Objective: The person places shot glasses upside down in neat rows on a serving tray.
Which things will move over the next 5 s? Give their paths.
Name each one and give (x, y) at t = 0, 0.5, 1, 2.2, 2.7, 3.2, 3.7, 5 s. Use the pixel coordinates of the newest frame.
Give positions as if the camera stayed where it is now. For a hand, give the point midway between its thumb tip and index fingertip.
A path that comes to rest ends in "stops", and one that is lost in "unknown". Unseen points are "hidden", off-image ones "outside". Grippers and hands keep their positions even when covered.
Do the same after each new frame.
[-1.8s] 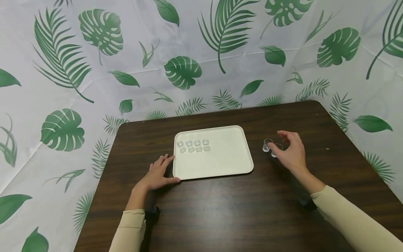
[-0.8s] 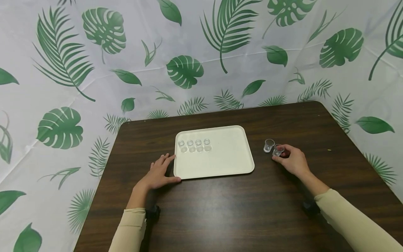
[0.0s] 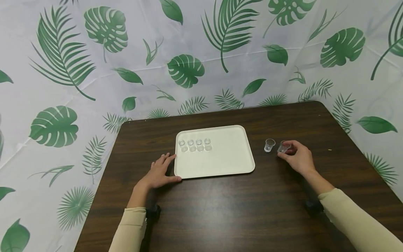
clear shot glass: (283, 148) (292, 137) (273, 130) (233, 137) (222, 140) (218, 142) stops
right hand: (283, 149) (291, 138) (276, 131) (234, 135) (221, 139) (218, 140) (217, 141) (221, 136)

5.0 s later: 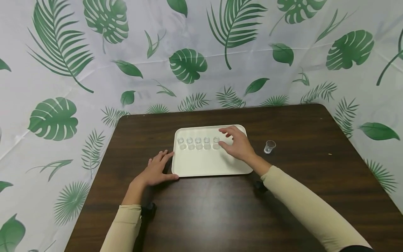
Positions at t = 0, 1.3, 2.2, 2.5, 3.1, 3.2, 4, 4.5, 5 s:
clear shot glass: (269, 146) (269, 146) (270, 147) (269, 147) (276, 141) (275, 139) (253, 136) (240, 135) (232, 139)
right hand: (221, 136) (279, 140) (270, 149) (270, 149) (276, 144) (276, 142) (257, 136) (242, 135) (233, 138)

